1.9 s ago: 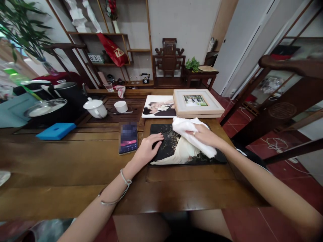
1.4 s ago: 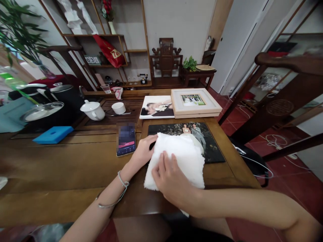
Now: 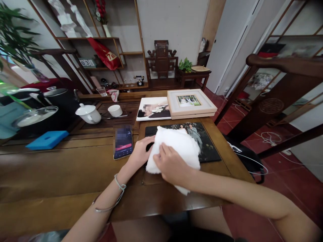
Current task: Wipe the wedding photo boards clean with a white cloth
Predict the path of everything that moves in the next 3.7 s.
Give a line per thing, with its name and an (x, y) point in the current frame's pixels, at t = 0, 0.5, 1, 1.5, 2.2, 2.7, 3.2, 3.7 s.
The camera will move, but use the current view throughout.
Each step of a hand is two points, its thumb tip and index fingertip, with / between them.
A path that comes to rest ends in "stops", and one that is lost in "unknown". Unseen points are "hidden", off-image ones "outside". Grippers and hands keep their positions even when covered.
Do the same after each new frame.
white cloth: (174, 153) (186, 141) (167, 133) (183, 136) (204, 138) (175, 169) (174, 171) (208, 138)
right hand: (164, 166)/(159, 158) (179, 140)/(172, 139) (159, 132)/(154, 130) (173, 144)/(168, 130) (194, 146)/(187, 131) (166, 187)/(157, 163) (162, 188)/(154, 166) (202, 144)/(193, 130)

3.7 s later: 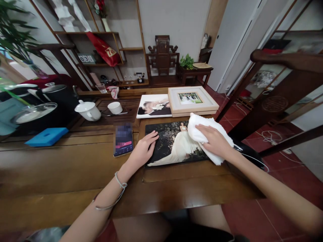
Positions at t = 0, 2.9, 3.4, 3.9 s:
white cloth: (210, 136) hidden (230, 155) (219, 152)
dark wedding photo board with white back and stand: (180, 143) (184, 141) (183, 149) (181, 148)
left hand: (156, 142)/(161, 137) (144, 134)/(147, 134) (146, 134)/(148, 136) (149, 132)/(150, 135)

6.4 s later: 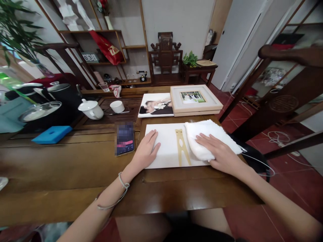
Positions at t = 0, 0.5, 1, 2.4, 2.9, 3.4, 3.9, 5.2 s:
white cloth: (210, 139) (213, 148) (220, 121) (203, 133) (211, 153) (203, 150) (187, 132) (186, 144)
right hand: (213, 156)/(195, 140) (217, 168)/(193, 149) (224, 134)/(211, 120) (204, 148)/(188, 131) (215, 168)/(190, 148) (201, 166)/(182, 144) (183, 145)/(174, 127) (180, 153)/(170, 143)

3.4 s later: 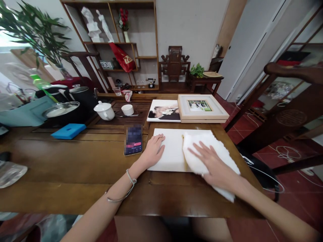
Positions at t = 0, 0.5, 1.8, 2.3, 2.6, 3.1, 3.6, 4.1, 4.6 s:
white cloth: (209, 157) (194, 139) (193, 149) (170, 136) (196, 133) (215, 168) (215, 151) (219, 140) (217, 159)
right hand: (207, 173)/(188, 149) (190, 151)/(181, 133) (187, 158)/(177, 147) (164, 135)/(161, 133) (200, 145)/(187, 133) (222, 184)/(198, 161) (221, 170)/(197, 151) (216, 153)/(202, 136) (214, 173)/(196, 151)

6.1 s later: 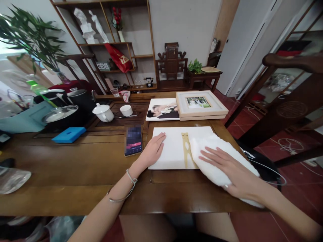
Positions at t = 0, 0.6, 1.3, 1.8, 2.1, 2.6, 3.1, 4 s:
white cloth: (223, 163) (208, 140) (208, 152) (207, 163) (196, 139) (188, 176) (173, 164) (164, 131)
left hand: (164, 144)/(168, 137) (164, 144)/(168, 137) (164, 144)/(168, 136) (164, 144)/(168, 137) (164, 144)/(168, 137) (163, 144)/(168, 137) (159, 138)/(165, 135) (165, 144)/(168, 148)
right hand: (223, 179)/(200, 157) (200, 148)/(190, 132) unknown

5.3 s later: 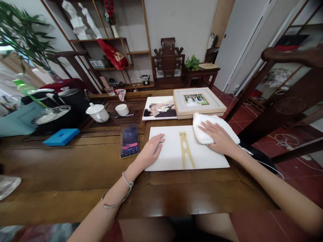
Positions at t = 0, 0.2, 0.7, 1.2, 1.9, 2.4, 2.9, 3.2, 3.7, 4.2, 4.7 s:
white cloth: (215, 130) (211, 139) (209, 135) (219, 164) (219, 160) (206, 136) (216, 149) (201, 130) (212, 152) (210, 145) (199, 131)
right hand: (211, 143)/(198, 128) (212, 157)/(194, 140) (205, 147)/(191, 131) (225, 186)/(198, 162) (221, 176)/(199, 154) (204, 143)/(188, 128) (215, 156)/(197, 139) (196, 135)/(185, 123) (215, 161)/(194, 142) (208, 158)/(191, 139) (194, 142)/(182, 128)

